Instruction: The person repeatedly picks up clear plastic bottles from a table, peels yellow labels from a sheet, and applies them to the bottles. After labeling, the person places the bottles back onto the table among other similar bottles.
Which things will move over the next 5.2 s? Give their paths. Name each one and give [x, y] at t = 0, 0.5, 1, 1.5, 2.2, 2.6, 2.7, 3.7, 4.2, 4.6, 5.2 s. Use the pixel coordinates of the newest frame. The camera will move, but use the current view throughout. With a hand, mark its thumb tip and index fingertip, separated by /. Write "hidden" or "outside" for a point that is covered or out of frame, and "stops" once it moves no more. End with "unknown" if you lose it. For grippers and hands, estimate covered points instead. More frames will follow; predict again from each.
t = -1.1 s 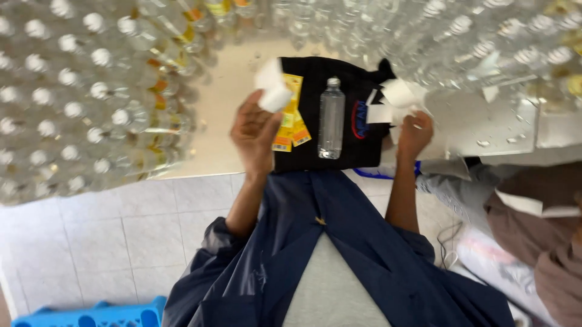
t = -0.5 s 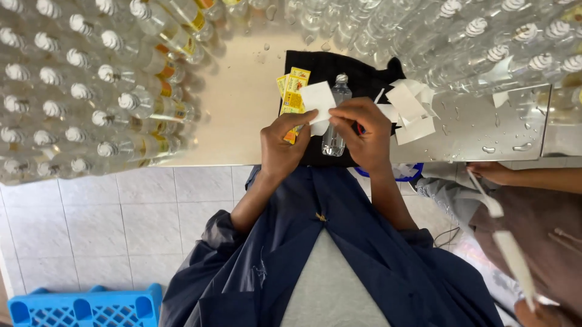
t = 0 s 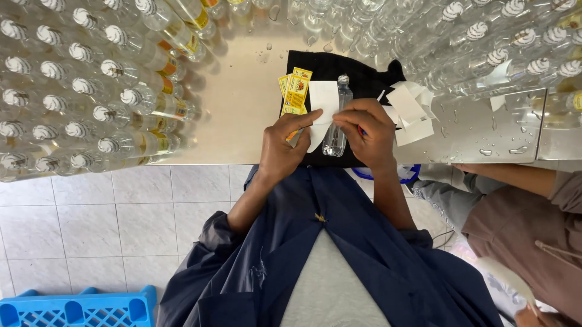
yellow label with white back: [322, 111] [325, 128] [344, 129] [338, 136] [333, 163] [336, 149] [336, 148] [320, 151] [332, 148] [328, 122] [314, 120]
square of white backing paper: hidden hidden [364, 104] [390, 91] [369, 105] stops
left hand: [306, 129]/[318, 112] [309, 136]/[321, 118] [319, 144]/[338, 133] [311, 151]/[329, 141] [318, 158]/[335, 150] [311, 169]/[324, 152] [311, 167]/[322, 151] [307, 159]/[306, 154] [339, 136]/[341, 132] [343, 132]/[345, 128] [338, 125]/[337, 123]
right hand: [335, 116]/[333, 112] [443, 90]/[441, 94] [360, 110]/[359, 101] [388, 95]/[391, 94] [365, 139]/[367, 127] [358, 141]/[360, 131] [357, 140]/[359, 130] [343, 143]/[344, 136] [346, 146]/[352, 129] [351, 138]/[355, 126] [342, 131]/[341, 123]

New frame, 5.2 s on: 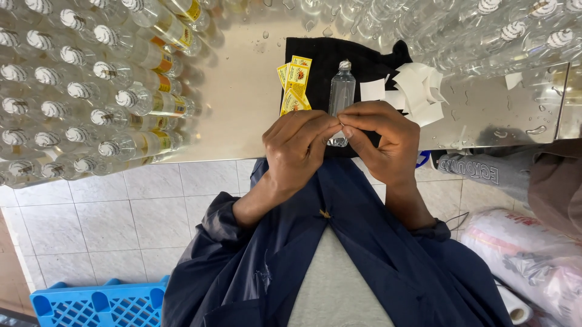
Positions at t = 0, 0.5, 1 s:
yellow label with white back: [314, 114] [323, 106] [337, 130]
left hand: [339, 118]/[338, 117] [341, 121]/[345, 120] [324, 115]/[327, 112]
right hand: [344, 124]/[342, 115] [355, 115]/[351, 111] [448, 81]/[450, 75]

